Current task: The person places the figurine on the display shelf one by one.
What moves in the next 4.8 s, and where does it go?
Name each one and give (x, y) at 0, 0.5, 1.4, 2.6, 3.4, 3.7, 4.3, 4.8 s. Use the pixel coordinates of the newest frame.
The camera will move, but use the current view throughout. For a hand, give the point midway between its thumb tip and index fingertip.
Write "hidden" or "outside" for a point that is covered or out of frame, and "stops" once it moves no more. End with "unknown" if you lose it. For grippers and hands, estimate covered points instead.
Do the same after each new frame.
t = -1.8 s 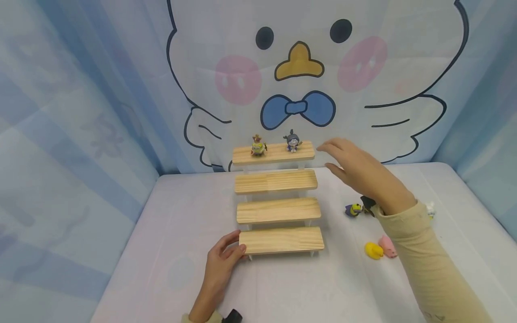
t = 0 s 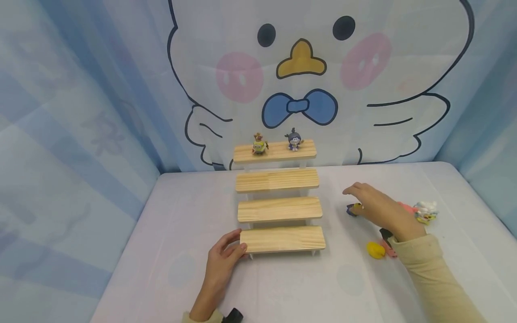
yellow minion figurine with purple cape: (353, 210) (353, 210) (354, 209) (343, 197) (330, 189) (324, 186) (315, 182) (302, 178)
right hand: (346, 203) (351, 209) (353, 211) (343, 201) (332, 192) (326, 189) (315, 184) (302, 180)

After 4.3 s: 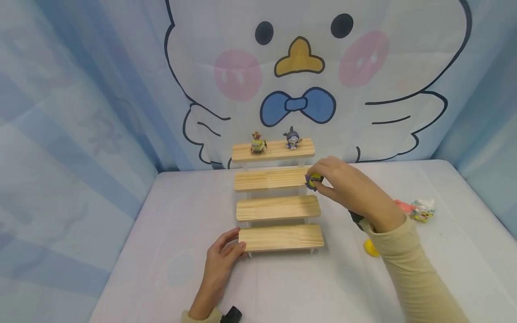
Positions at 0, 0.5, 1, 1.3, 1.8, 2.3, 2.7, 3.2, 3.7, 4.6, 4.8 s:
yellow minion figurine with purple cape: (313, 180) (300, 177) (284, 173) (277, 173) (272, 174) stops
right hand: (313, 183) (300, 179) (283, 175) (276, 175) (270, 174) (266, 173) (267, 175) (266, 174) (272, 172) (298, 178) (306, 180)

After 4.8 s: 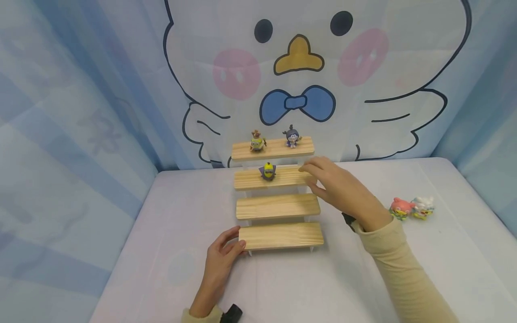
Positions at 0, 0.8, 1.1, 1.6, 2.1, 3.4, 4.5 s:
yellow minion figurine in dark olive outfit: hidden hidden hidden hidden hidden (368, 202) (356, 197)
right hand: (305, 179) (330, 187) (338, 191) (349, 198) (357, 200) (365, 203) (351, 198)

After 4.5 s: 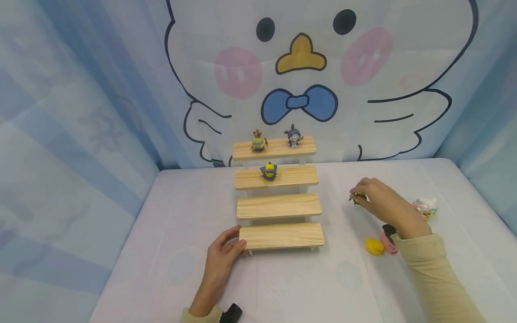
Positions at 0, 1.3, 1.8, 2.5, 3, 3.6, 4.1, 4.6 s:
yellow minion figurine in dark olive outfit: (358, 197) (332, 181) (320, 176) (304, 172) stops
right hand: (353, 199) (329, 182) (320, 177) (304, 172) (299, 170) (297, 169) (298, 169) (306, 172)

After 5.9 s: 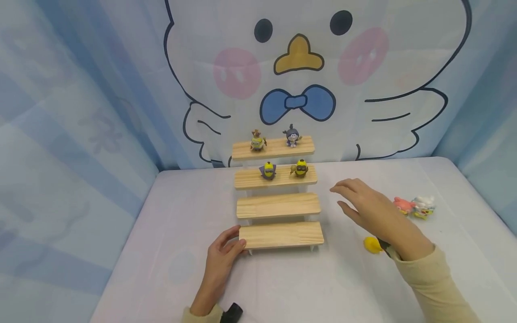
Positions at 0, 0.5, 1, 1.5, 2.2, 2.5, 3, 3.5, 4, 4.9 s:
yellow rubber duck: (372, 244) (372, 244) (372, 244) (372, 244) (372, 244) (372, 244) (371, 242) (371, 243) (367, 239) (347, 224)
right hand: (334, 199) (346, 207) (351, 220) (355, 230) (359, 243) (361, 246) (364, 247) (364, 248) (361, 242) (339, 229)

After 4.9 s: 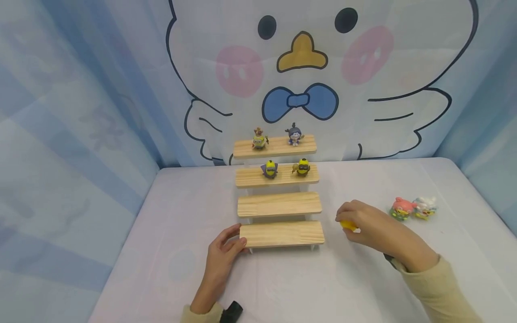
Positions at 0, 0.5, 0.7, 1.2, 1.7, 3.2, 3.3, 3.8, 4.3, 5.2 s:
yellow rubber duck: (349, 224) (338, 217) (332, 214) (314, 209) (296, 206) (272, 204) stops
right hand: (341, 228) (331, 221) (326, 217) (309, 213) (290, 208) (269, 206) (269, 206) (267, 205) (274, 203) (303, 208)

